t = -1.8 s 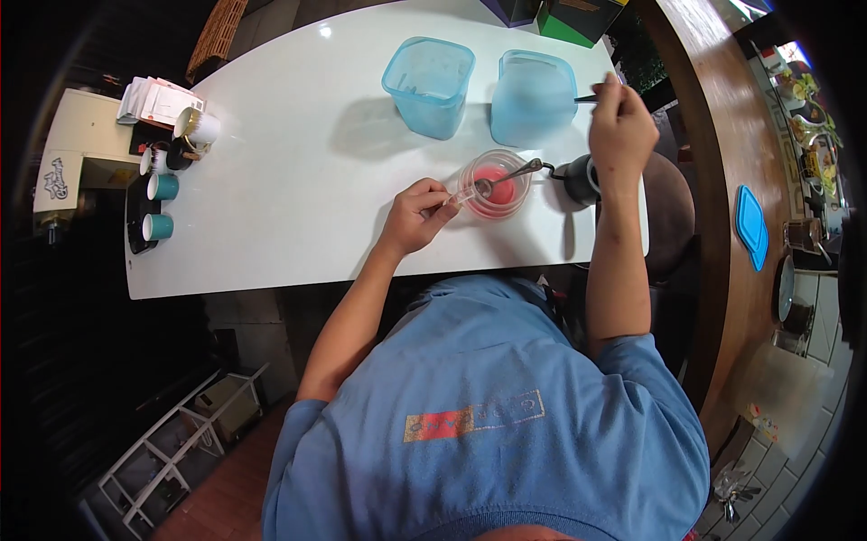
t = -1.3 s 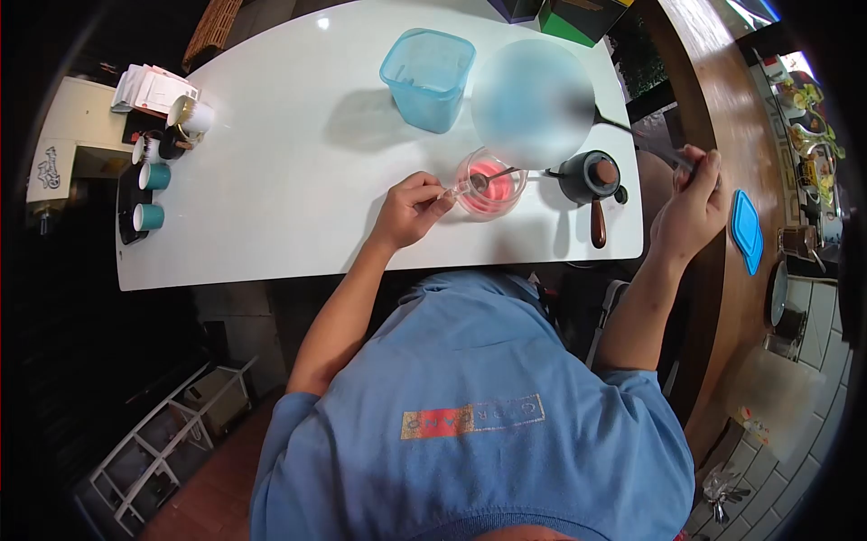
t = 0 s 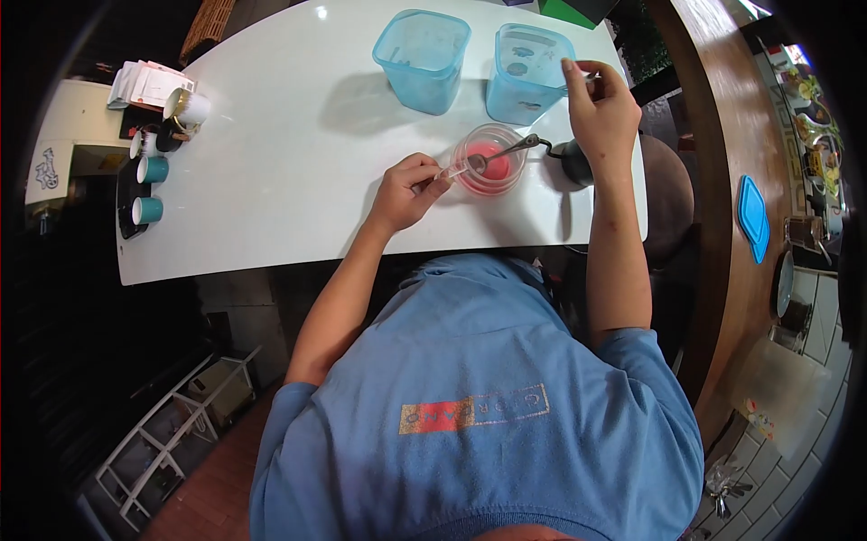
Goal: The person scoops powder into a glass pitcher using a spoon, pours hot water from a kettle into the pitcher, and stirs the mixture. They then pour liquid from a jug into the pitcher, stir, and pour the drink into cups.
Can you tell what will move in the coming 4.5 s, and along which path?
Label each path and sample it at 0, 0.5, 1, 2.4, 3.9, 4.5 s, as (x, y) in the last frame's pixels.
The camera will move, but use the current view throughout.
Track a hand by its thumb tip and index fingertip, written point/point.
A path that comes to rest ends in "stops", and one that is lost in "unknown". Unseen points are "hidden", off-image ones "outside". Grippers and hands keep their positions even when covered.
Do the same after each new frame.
small glass pitcher: (489, 161) (484, 163) (485, 163) (480, 173) stops
black gooseneck kettle with wooden handle: (577, 162) (577, 162) (607, 152) (603, 122) (571, 131) (564, 142)
metal powder spoon: (559, 87) (591, 80) stops
left hand: (450, 179)/(444, 177) (447, 175)/(442, 172) (440, 170)/(447, 165) (436, 185)/(442, 180) (433, 186)/(436, 183) (431, 188)/(433, 191)
right hand: (570, 64)/(585, 65) (605, 190)/(619, 188) (601, 185)/(584, 193) (617, 188)/(606, 185) (610, 198)/(600, 192) (608, 196)/(598, 188)

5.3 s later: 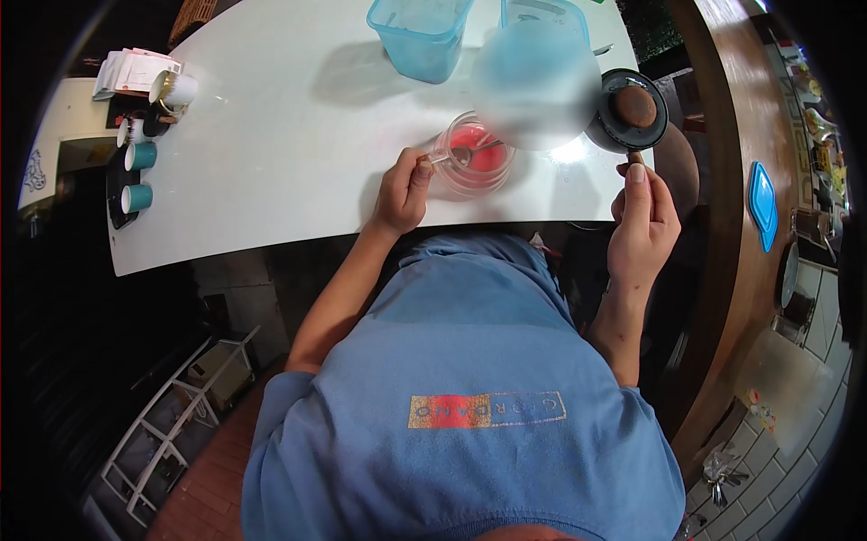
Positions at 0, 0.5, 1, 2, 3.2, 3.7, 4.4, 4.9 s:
black gooseneck kettle with wooden handle: (627, 112) (626, 116) (620, 114) (625, 114) (617, 136) (609, 130) stops
right hand: (634, 167)/(624, 157) (633, 171)/(623, 160) (628, 170)/(618, 160) (631, 173)/(625, 161) (631, 166)/(609, 168) (617, 157)/(597, 158) (561, 150)/(591, 131) (501, 131)/(503, 124)

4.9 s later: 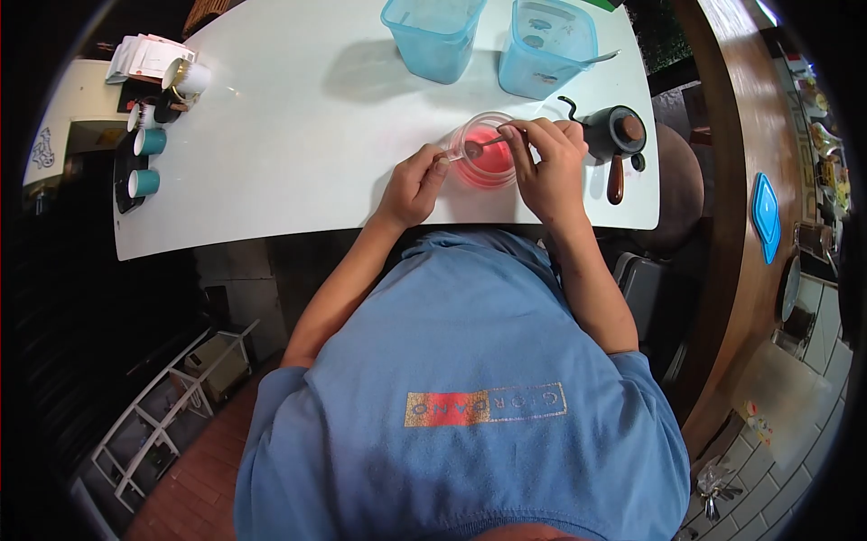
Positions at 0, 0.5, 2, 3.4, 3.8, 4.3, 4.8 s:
metal stirring spoon: (490, 142) (485, 129) (518, 168) (516, 169) (507, 149) (512, 161) (517, 165)
left hand: (442, 158)/(443, 162) (445, 157)/(445, 158) (469, 169)/(459, 166) (471, 174)/(460, 175) (468, 174)/(457, 175) (469, 173)/(460, 171) (472, 174)/(465, 169)
right hand: (507, 131)/(509, 125) (500, 130)/(501, 120) (539, 152)/(535, 153) (529, 149)/(534, 150) (512, 153)/(512, 140) (525, 145)/(525, 142) (528, 149)/(529, 146)

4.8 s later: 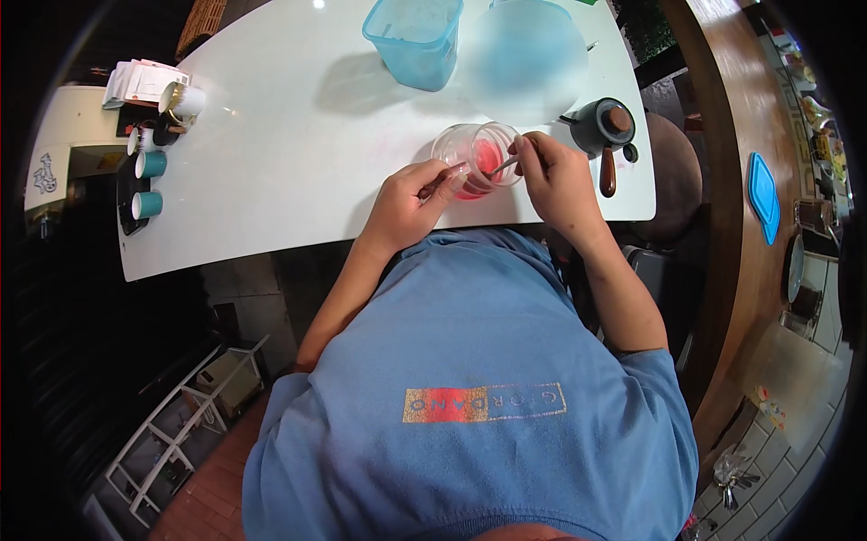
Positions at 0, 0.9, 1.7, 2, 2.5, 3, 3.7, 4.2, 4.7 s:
metal stirring spoon: (503, 165) (493, 153) (489, 159) (503, 165) (502, 167) (491, 150) (495, 153) (529, 150) (541, 164)
left hand: (461, 178)/(455, 173) (459, 178)/(452, 177) (463, 179)/(455, 176) (462, 178)/(456, 176) (462, 179)/(456, 177) (462, 178)/(453, 181) (460, 175)/(452, 179) (444, 168)/(445, 171) (448, 167)/(450, 170)
right hand: (515, 149)/(516, 146) (505, 157)/(505, 150) (501, 164)/(501, 155) (514, 151)/(517, 147) (513, 151)/(515, 146) (499, 158)/(500, 147) (503, 153)/(504, 147) (548, 187)/(555, 175) (568, 212)/(570, 192)

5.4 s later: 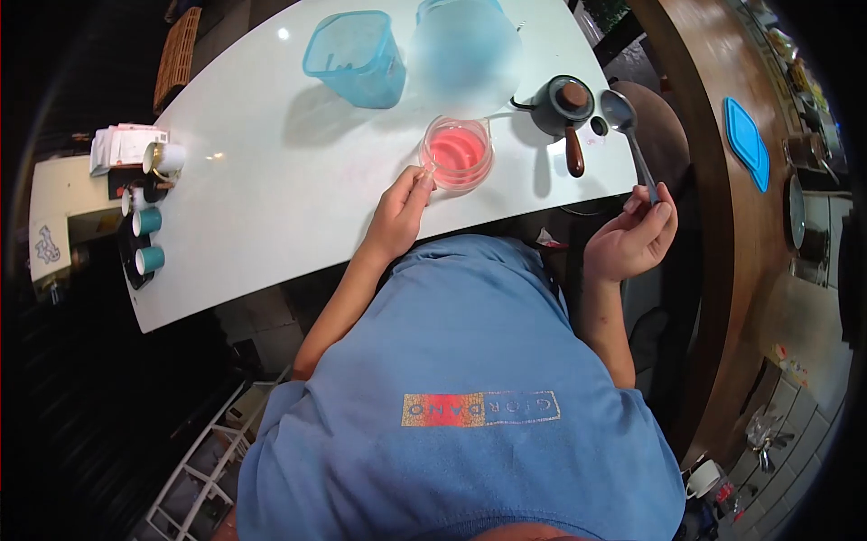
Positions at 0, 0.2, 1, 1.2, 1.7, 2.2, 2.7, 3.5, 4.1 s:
small glass pitcher: (457, 153) (462, 150) (464, 148) (464, 147) (428, 182) (454, 264) (608, 320) (701, 317) (714, 298)
metal stirring spoon: (633, 139) (615, 150) (593, 151) (593, 151) (600, 154) stops
large translucent plastic jug with flower print: (805, 333) (805, 333) (805, 333) (805, 333) (805, 333) (805, 333) (805, 333) (807, 312) (829, 315)
left hand: (425, 175)/(433, 187) (431, 171)/(438, 184) (432, 167)/(439, 182) (433, 167)/(438, 181) (389, 200)/(393, 214) (405, 271)/(398, 282) (563, 308)/(537, 321) (680, 312)/(655, 325) (695, 275)/(668, 295)
right hand: (661, 204)/(654, 180) (641, 192)/(636, 178) (599, 183)/(606, 179) (598, 184)/(606, 179) (518, 205)/(523, 185) (521, 266)/(519, 224) (742, 406)/(747, 383) unknown

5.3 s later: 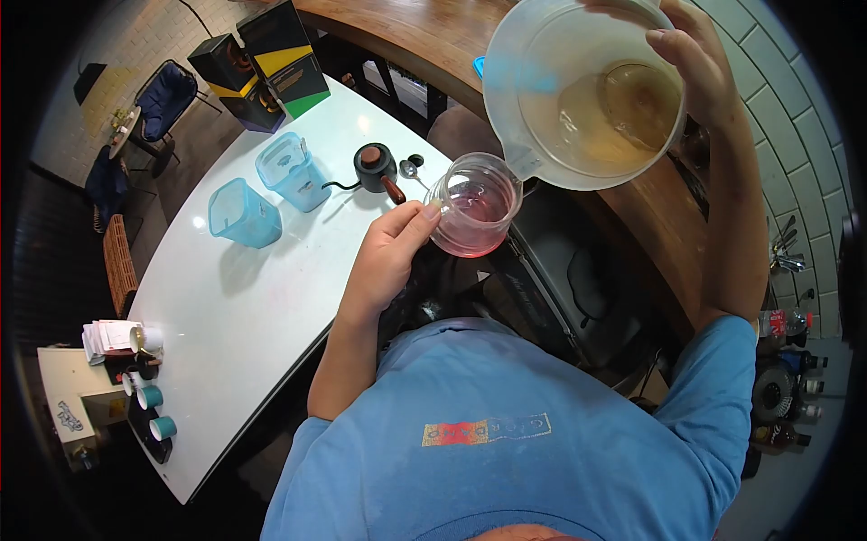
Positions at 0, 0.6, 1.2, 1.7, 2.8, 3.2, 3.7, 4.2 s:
small glass pitcher: (475, 204) (470, 207) (472, 200) (475, 197) (468, 213) (462, 215) (458, 215) (454, 215)
large translucent plastic jug with flower print: (591, 92) (581, 93) (580, 93) (579, 101) (557, 123) (547, 130) (542, 130) (536, 133)
left hand: (433, 203)/(444, 222) (431, 204)/(441, 225) (434, 196)/(443, 218) (443, 194)/(453, 215) (439, 213)/(449, 235) (435, 217)/(446, 235) (434, 215)/(435, 240) (429, 217)/(442, 234)
right hand: (656, 45)/(608, 2) (641, 42)/(589, 2) (629, 37)/(585, 2) (631, 60)/(589, 24) (603, 89)/(575, 61) (584, 100)/(563, 74) (575, 97)/(556, 72) (563, 100)/(550, 77)

